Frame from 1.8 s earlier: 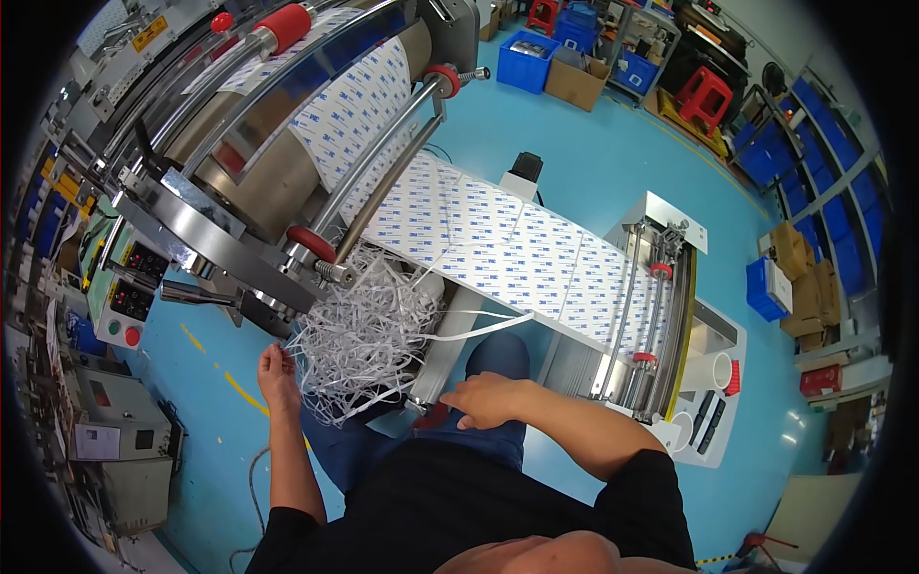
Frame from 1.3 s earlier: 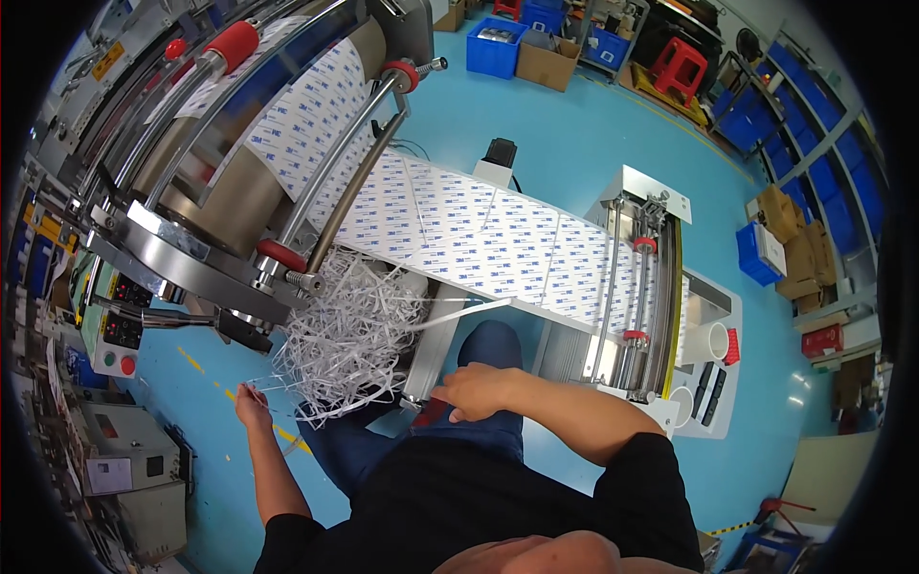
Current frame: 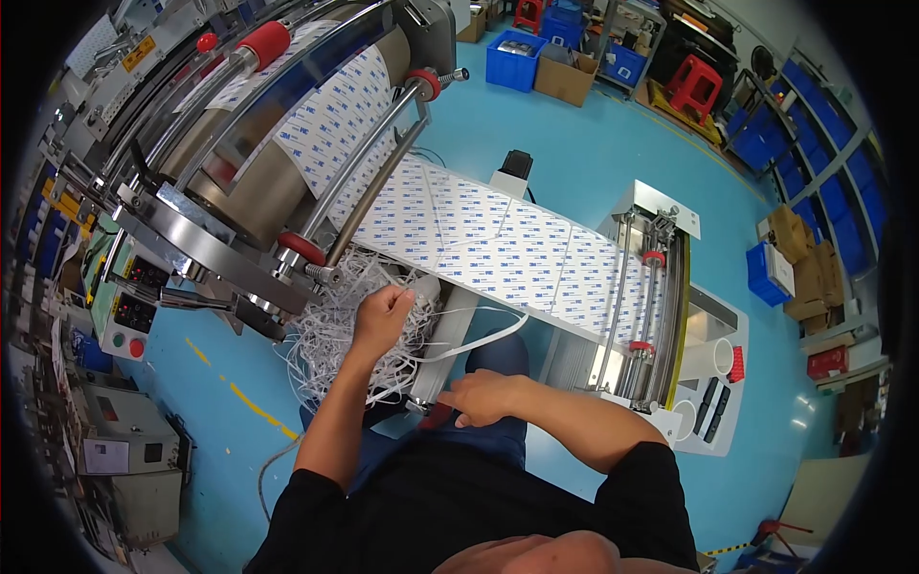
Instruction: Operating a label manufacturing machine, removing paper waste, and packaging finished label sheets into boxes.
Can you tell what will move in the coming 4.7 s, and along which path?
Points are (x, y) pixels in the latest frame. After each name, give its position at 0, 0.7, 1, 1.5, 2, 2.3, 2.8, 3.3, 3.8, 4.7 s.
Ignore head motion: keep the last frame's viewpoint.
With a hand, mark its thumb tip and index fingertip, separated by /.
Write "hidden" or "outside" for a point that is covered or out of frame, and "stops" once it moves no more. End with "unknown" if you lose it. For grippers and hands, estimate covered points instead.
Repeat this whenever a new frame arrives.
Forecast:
white paper waste strips: (352, 324) (355, 315) (357, 314) (361, 317) (338, 308) (333, 315) (336, 320) (337, 322) (308, 303) (292, 291)
left hand: (409, 294)/(405, 305) (323, 320)/(326, 322) (322, 312)/(330, 309) (343, 309)/(349, 308) (315, 323)/(311, 330) (274, 331)/(276, 340) (277, 335)/(281, 343) (274, 341)/(279, 348) (220, 336)/(225, 345) (346, 270)/(346, 262)
right hand: (462, 426)/(446, 401) (443, 413)/(433, 392) (444, 413)/(429, 388) (449, 416)/(433, 390) (420, 401)/(410, 379) (421, 401)/(410, 378) (429, 406)/(418, 384) (432, 408)/(420, 387) (380, 376)/(376, 358) (388, 383)/(380, 363)

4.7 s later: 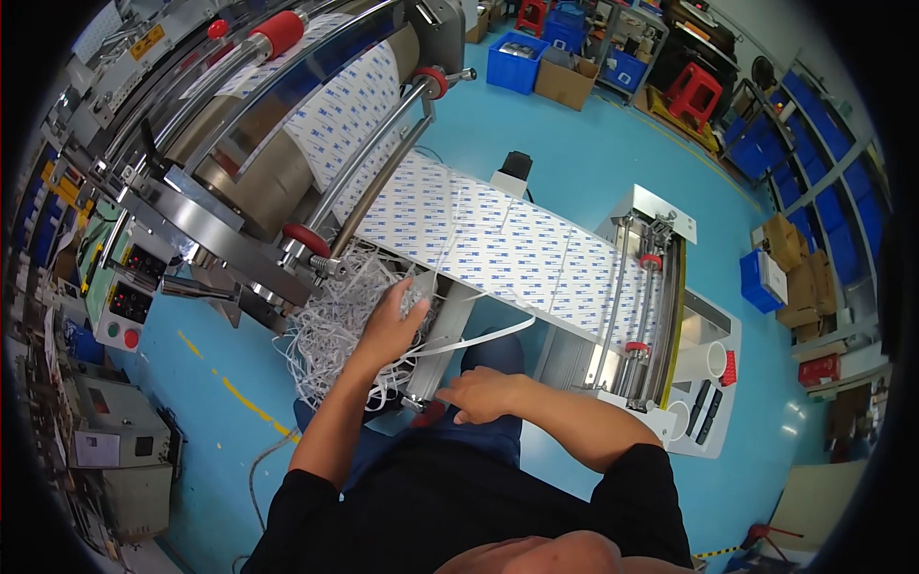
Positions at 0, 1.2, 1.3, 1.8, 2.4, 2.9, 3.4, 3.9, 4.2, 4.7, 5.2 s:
white paper waste strips: (347, 321) (335, 291) (335, 291) (335, 292) (298, 278) (296, 284) (297, 284) (288, 282) (287, 281) (275, 261) (266, 254)
left hand: (417, 298)/(411, 287) (307, 290)/(309, 298) (307, 290)/(309, 298) (310, 292)/(310, 300) (257, 294)/(252, 303) (232, 291)/(236, 286) (230, 287)/(235, 285) (216, 292)/(217, 289) (205, 300)/(215, 300) (244, 267)/(241, 264) (308, 231)/(313, 241)
right hand: (461, 420)/(447, 397) (405, 387)/(398, 365) (405, 387)/(399, 366) (406, 388)/(401, 367) (361, 362)/(355, 341) (368, 362)/(363, 344) (372, 365)/(365, 346) (350, 350)/(345, 332) (333, 338)/(330, 320) stops

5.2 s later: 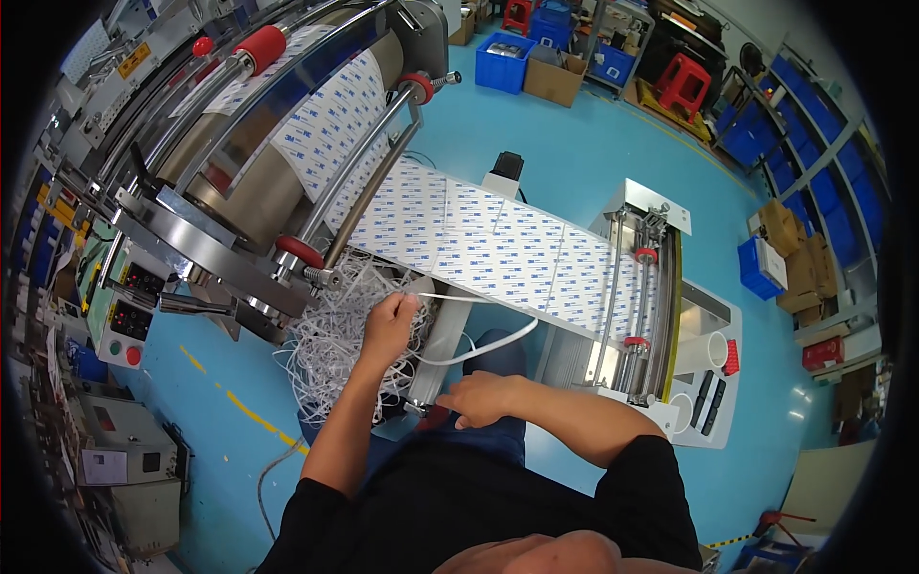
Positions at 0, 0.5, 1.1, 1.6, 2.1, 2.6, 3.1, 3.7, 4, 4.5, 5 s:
white paper waste strips: (346, 327) (339, 305) (328, 310) (325, 308) (303, 303) (302, 306) (275, 291) (288, 268) (274, 276) stops
left hand: (412, 297)/(414, 306) (329, 295)/(326, 301) (294, 309)/(294, 314) (294, 313)/(290, 315) (248, 323)/(247, 328) (231, 325)/(234, 324) (309, 265)/(313, 261) (283, 274)/(281, 277) (245, 288)/(245, 294) (237, 284)/(237, 290) (239, 285)/(239, 290)
right hand: (461, 428)/(446, 404) (412, 403)/(398, 380) (408, 398)/(394, 374) (407, 396)/(393, 373) (375, 378)/(368, 360) (366, 372)/(359, 354) (366, 373)/(360, 356) (344, 360)/(338, 341) (325, 348)/(322, 330) (326, 348)/(323, 333) unknown

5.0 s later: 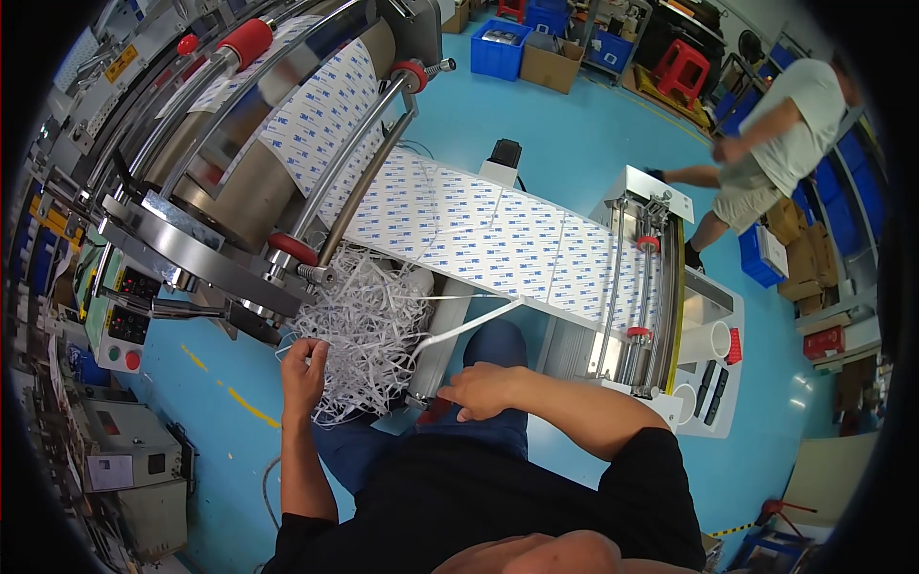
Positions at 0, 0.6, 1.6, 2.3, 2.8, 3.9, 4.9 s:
white paper waste strips: (365, 327) (319, 308) (313, 310) (293, 303) (255, 279) (258, 263) (254, 269)
left hand: (322, 345)/(321, 350) (253, 338)/(258, 349) (243, 335)/(248, 345) (206, 337)/(214, 344) (302, 258)/(302, 252) (238, 259)/(243, 266) (221, 270)/(223, 272)

